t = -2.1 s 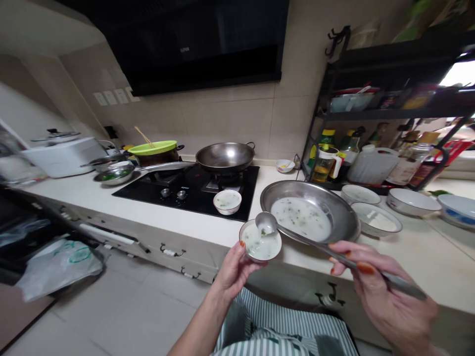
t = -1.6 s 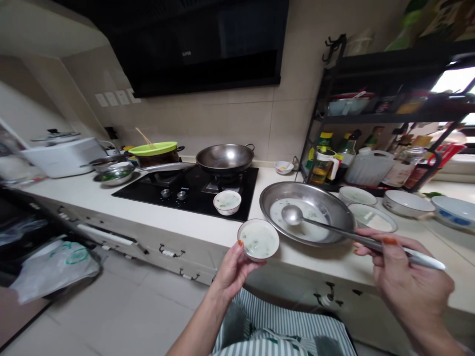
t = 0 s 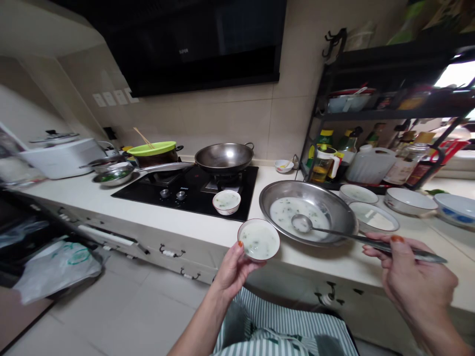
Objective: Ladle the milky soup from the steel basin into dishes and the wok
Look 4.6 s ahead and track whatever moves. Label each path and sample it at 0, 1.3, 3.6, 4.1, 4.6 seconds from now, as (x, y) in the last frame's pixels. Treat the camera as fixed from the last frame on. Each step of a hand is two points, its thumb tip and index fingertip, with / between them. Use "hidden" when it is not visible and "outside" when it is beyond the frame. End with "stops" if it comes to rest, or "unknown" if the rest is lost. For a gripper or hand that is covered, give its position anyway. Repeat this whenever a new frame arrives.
long-handled steel ladle: (353, 237) (321, 247) hidden hidden (363, 249)
small white bowl: (258, 240) (258, 240) (193, 205) (196, 202) (197, 199)
left hand: (244, 243)/(250, 237) (243, 242)/(250, 236) (188, 210)/(189, 209) (191, 206)/(194, 205) (184, 202)/(186, 205)
right hand: (385, 234)/(386, 241) (346, 265)/(337, 257) unknown

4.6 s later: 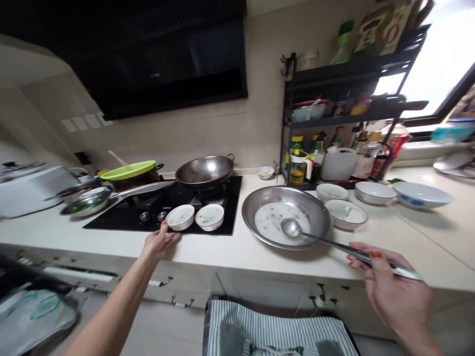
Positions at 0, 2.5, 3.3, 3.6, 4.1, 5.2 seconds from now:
long-handled steel ladle: (338, 246) (259, 206) (243, 200) (243, 197) (246, 178) (260, 186)
wider white bowl with dark rim: (374, 193) (364, 197) (328, 202) (324, 201) (315, 194) (317, 190)
left hand: (166, 224)/(169, 227) (255, 206)/(258, 208) (237, 196)/(238, 200) (236, 191)/(237, 196) (239, 170)/(240, 177) (249, 184)/(253, 187)
right hand: (367, 248)/(365, 251) (376, 218)/(381, 224) (338, 218)/(338, 224) (334, 216)/(333, 223) (323, 210)/(322, 217) (325, 207)/(322, 214)

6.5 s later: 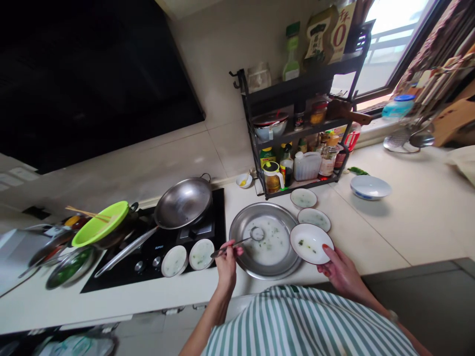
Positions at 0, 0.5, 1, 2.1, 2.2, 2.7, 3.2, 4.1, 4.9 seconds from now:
long-handled steel ladle: (237, 244) (236, 242) (233, 237) (250, 240) (245, 238) (240, 243) stops
wider white bowl with dark rim: (311, 243) (309, 244) (303, 245) (295, 245) (295, 245) (311, 245) (327, 252) (327, 253) (326, 257)
left hand: (231, 243)/(233, 242) (230, 241)/(231, 239) (226, 237)/(227, 233) (240, 245)/(244, 239) (234, 242)/(236, 238) stops
right hand: (322, 245)/(321, 247) (320, 246)/(317, 246) (314, 246)/(313, 249) (306, 246)/(304, 247) (307, 246)/(305, 247) (323, 246)/(322, 250) (337, 255)/(338, 256) (338, 258)/(338, 259) (333, 263)/(335, 262)

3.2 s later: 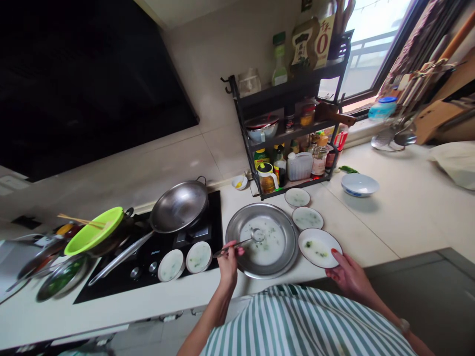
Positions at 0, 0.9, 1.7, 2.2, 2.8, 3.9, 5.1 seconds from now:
long-handled steel ladle: (239, 244) (235, 245) (236, 245) (237, 243) (237, 240) (267, 247) (240, 246)
wider white bowl with dark rim: (320, 248) (320, 250) (319, 254) (320, 253) (321, 251) (299, 246) (322, 254)
left hand: (234, 243)/(235, 242) (229, 244)/(230, 242) (231, 244)/(231, 242) (230, 242)/(232, 240) (231, 238)/(233, 236) (260, 254)/(269, 248) (237, 246)/(238, 245)
right hand: (330, 251)/(331, 252) (331, 253)/(331, 255) (327, 259)/(328, 258) (327, 257)/(329, 257) (330, 254)/(330, 255) (311, 245)/(309, 251) (331, 257)/(331, 258)

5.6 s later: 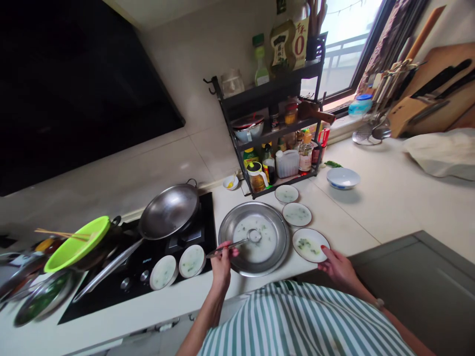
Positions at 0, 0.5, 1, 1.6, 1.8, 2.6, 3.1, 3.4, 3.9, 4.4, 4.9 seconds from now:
long-handled steel ladle: (234, 245) (234, 244) (235, 242) (237, 240) (239, 238) (280, 243) (272, 238) (246, 236) (241, 240) (238, 243) (237, 241)
left hand: (228, 244)/(230, 242) (227, 243)/(227, 241) (227, 241)/(229, 240) (230, 239)/(231, 237) (231, 238)/(233, 235) (276, 247)/(283, 244) (263, 240)/(268, 238) (239, 237)/(241, 234) (238, 241)/(239, 239) (231, 241)/(232, 240) (229, 241)/(231, 239)

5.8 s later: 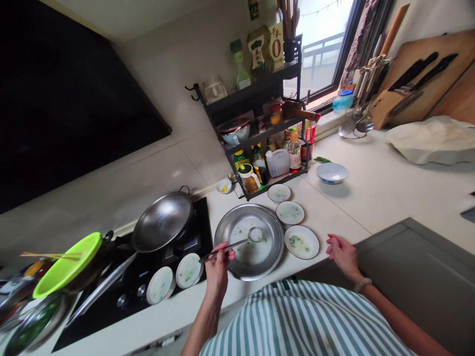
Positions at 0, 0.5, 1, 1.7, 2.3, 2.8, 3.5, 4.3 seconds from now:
long-handled steel ladle: (232, 245) (236, 244) (258, 239) (280, 250) (233, 240) (236, 243) (234, 242) (237, 240)
left hand: (224, 246)/(226, 244) (228, 243)/(231, 241) (249, 236)/(252, 235) (279, 259)/(286, 254) (228, 243)/(230, 240) (230, 242)/(232, 241) (225, 243)/(227, 241) (228, 240)/(230, 238)
right hand: (331, 238)/(326, 237) (328, 238)/(324, 237) (315, 239)/(309, 235) stops

